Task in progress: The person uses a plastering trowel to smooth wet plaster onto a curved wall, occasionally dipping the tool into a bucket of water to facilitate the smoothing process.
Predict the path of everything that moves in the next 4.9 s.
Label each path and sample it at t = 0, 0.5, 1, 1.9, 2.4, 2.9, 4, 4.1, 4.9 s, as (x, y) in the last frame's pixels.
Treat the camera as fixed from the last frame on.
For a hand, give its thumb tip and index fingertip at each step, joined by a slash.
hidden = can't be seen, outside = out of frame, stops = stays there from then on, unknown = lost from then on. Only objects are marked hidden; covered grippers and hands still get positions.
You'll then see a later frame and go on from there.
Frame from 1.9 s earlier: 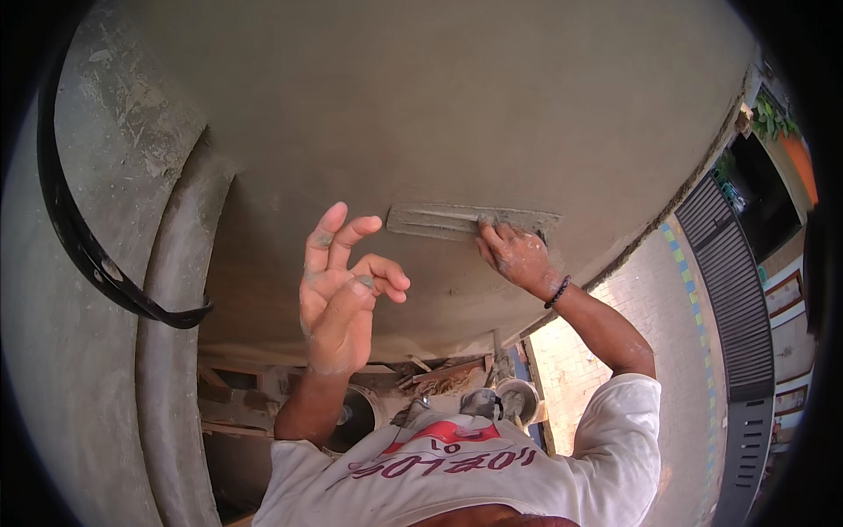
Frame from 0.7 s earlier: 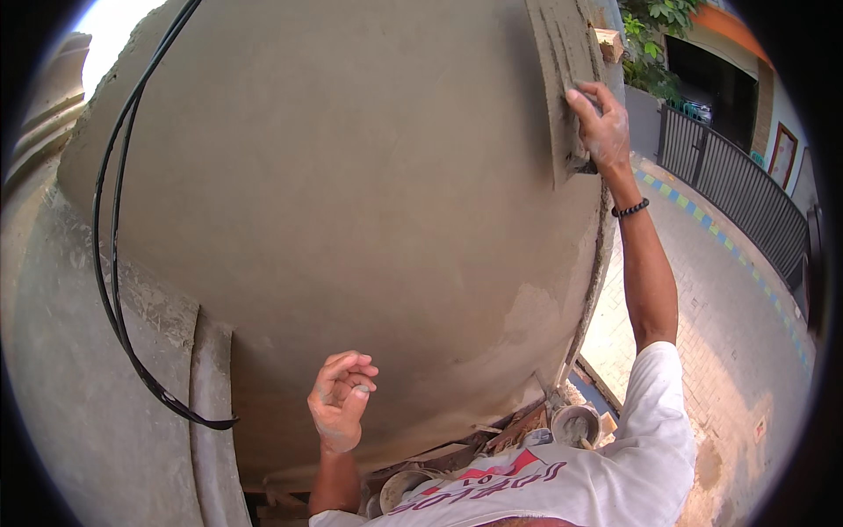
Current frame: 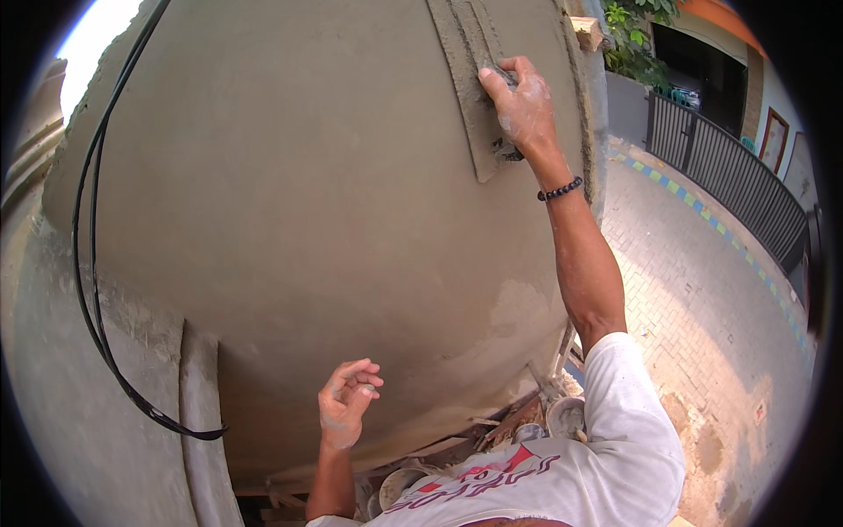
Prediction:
rectangular plastering trowel: (482, 82) (437, 118) (560, 246) (444, 321) (515, 43) (548, 33) (397, 285) (407, 312) (412, 336)
left hand: (368, 388)/(366, 363) (395, 405)/(396, 379) (422, 404)/(431, 379) (433, 404)/(442, 377) (425, 408)/(429, 382) (435, 416)/(440, 392) (445, 412)/(448, 389) (447, 414)/(450, 390) (436, 441)/(436, 416)
right hand: (484, 84)/(500, 78) (457, 146)/(474, 128) (562, 239)/(572, 239) (461, 329)/(461, 311) (517, 43)/(533, 40) (554, 28)/(554, 36) (411, 295)/(412, 281) (413, 300)/(413, 285) (421, 344)/(411, 333)

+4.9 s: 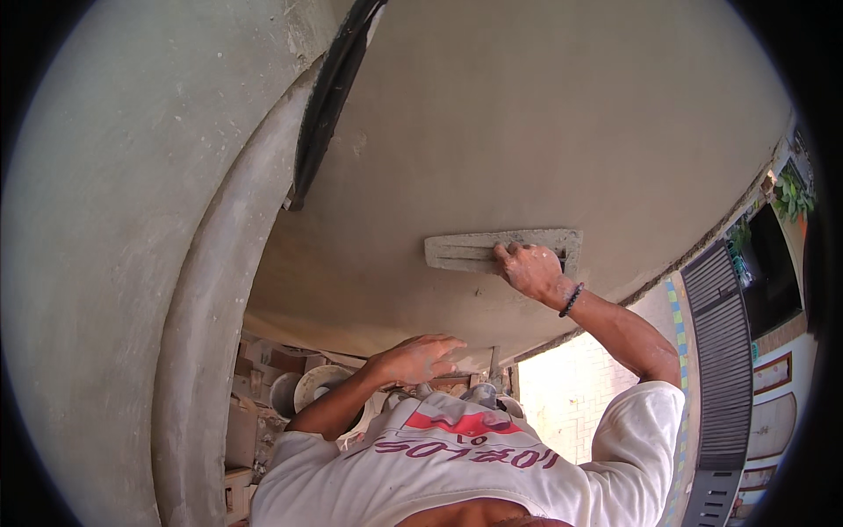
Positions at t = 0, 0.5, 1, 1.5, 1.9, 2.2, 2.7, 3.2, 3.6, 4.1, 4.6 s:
rectangular plastering trowel: (501, 252) (508, 187) (470, 301) (555, 290) (458, 301) (486, 310) (478, 305) (571, 284) (505, 305) (510, 297) (517, 282)
left hand: (453, 369)/(462, 343) (460, 383)/(471, 371) (472, 366)/(481, 355) (461, 379)/(472, 367) (459, 377)/(467, 366) (457, 387)/(467, 375) (471, 384)/(482, 374) (461, 379)/(473, 369) (464, 382)/(476, 371) (473, 382)/(485, 373) (447, 346)/(445, 330)
right hand: (503, 265)/(503, 249) (466, 138)/(473, 133) (477, 311)/(474, 304) (556, 298)/(563, 289) (468, 315)/(478, 308) (488, 324)/(493, 316) (485, 319)/(493, 311) (569, 287)/(577, 281) (507, 319)/(517, 311) (519, 310)/(532, 301) (515, 294)/(529, 286)

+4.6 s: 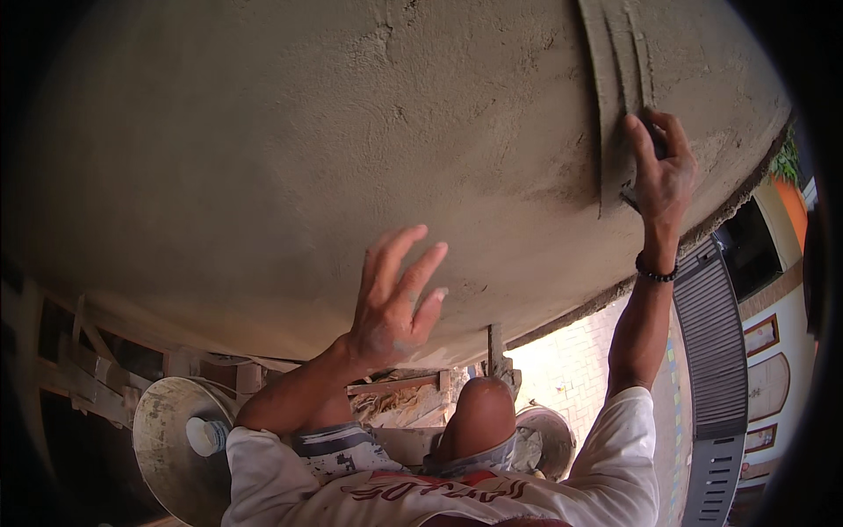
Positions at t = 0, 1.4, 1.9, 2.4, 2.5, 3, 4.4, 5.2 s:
rectangular plastering trowel: (624, 95) (659, 150) (605, 275) (506, 238) (512, 261) (476, 261) (447, 258) (502, 189)
small white and blue plastic cup: (207, 436) (207, 436) (207, 436) (209, 436) (210, 436) (212, 436) (143, 460) hidden
left hand: (441, 300)/(436, 242) (388, 244)/(363, 216) (382, 241)/(356, 214) (372, 289)/(365, 234) (329, 302)/(322, 248) (233, 453)/(223, 444) (144, 468)/(142, 466) unknown
right hand: (631, 119)/(646, 112) (668, 159)/(669, 167) (613, 274)/(609, 278) (510, 258)/(527, 243) (522, 266)/(530, 251) (478, 281)/(490, 261) (455, 289)/(472, 265) (519, 286)/(570, 225)

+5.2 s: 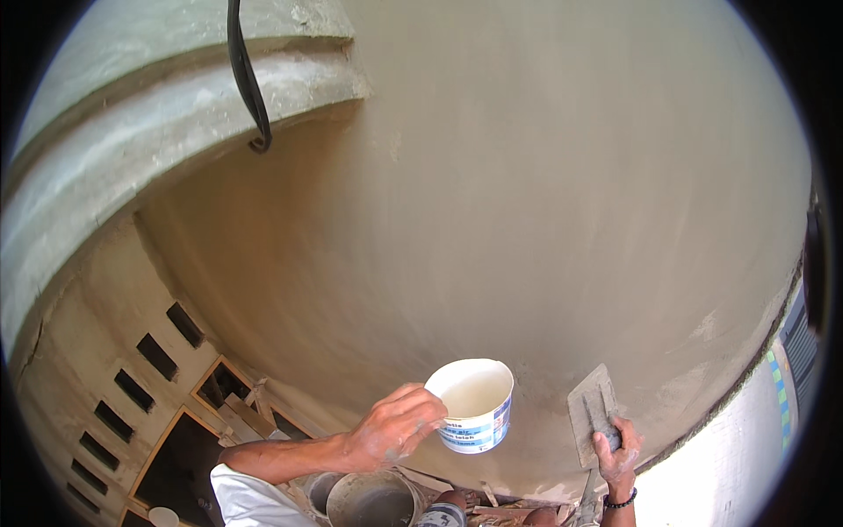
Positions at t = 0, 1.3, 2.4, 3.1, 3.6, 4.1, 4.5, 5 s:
rectangular plastering trowel: (595, 416) (600, 415) (617, 480) (599, 524) (588, 516) (551, 479) (570, 482) (561, 471)
small white and blue plastic cup: (472, 406) (435, 271) (590, 318) (625, 389) (535, 429) (370, 458) (383, 443) hidden
left hand: (439, 426)/(443, 416) (439, 272)/(440, 273) (590, 299)/(588, 305) (628, 370)/(627, 379) (528, 437)/(528, 437) (361, 461)/(361, 459) (438, 456)/(441, 452) (554, 461)/(560, 469)
right hand: (594, 439)/(613, 422) (594, 430)/(614, 428) (608, 490)/(623, 494) outside (580, 522)/(593, 526) (548, 493)/(563, 485) (579, 483)/(572, 484) (558, 478)/(562, 472)

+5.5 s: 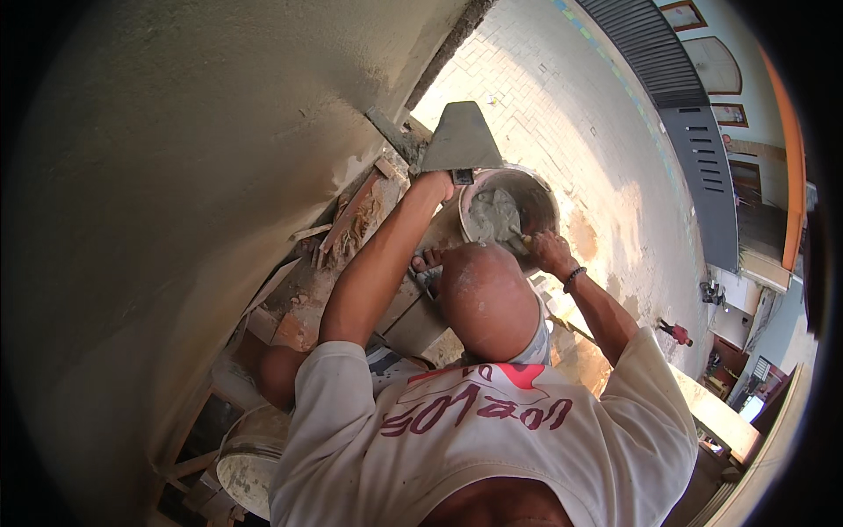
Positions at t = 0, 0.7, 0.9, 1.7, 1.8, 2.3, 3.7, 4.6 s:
rectangular plastering trowel: (461, 138) (491, 161) (514, 172) (484, 167) (472, 166) (479, 162) (406, 164) (226, 222)
wooden-handled scooping trowel: (519, 237) (545, 232) (540, 242) (522, 267) (524, 266) (570, 248) (582, 248) (541, 308)
left hand: (459, 144)/(468, 146) (481, 162)/(490, 157) (496, 169)/(511, 167) (471, 163)/(488, 160) (460, 161)/(478, 159) (455, 158)/(472, 153) (419, 177)/(413, 152) (233, 231)/(226, 222)
right hand: (529, 254)/(535, 245) (549, 244)/(551, 234) (546, 257)/(545, 239) (525, 286)/(521, 273) (527, 286)/(521, 272) (573, 283)/(570, 261) (588, 261)/(586, 253) (385, 204)/(350, 192)

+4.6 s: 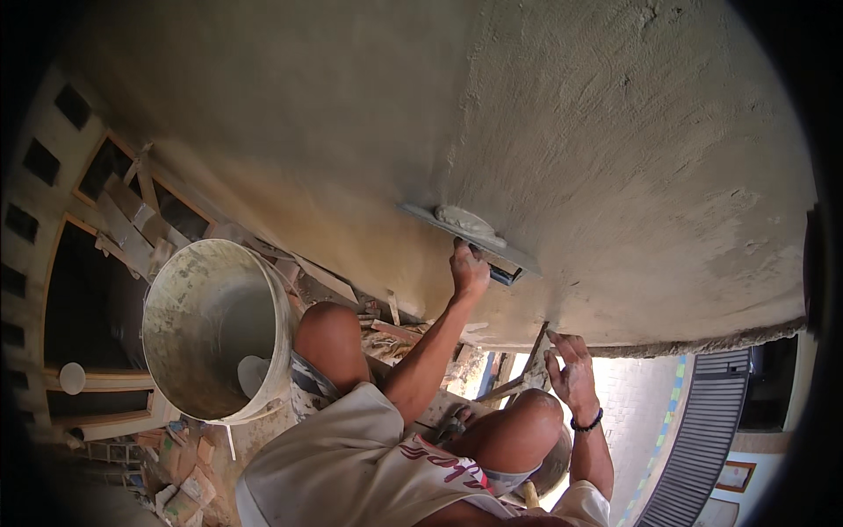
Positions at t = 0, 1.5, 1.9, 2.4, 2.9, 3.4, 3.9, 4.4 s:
left hand: (466, 247)/(470, 239) (558, 50)/(574, 70) (531, 51)/(555, 56) (547, 73)/(570, 73) (562, 69)/(587, 67) (546, 72)/(570, 69) (548, 76)/(578, 71) (385, 10)/outside

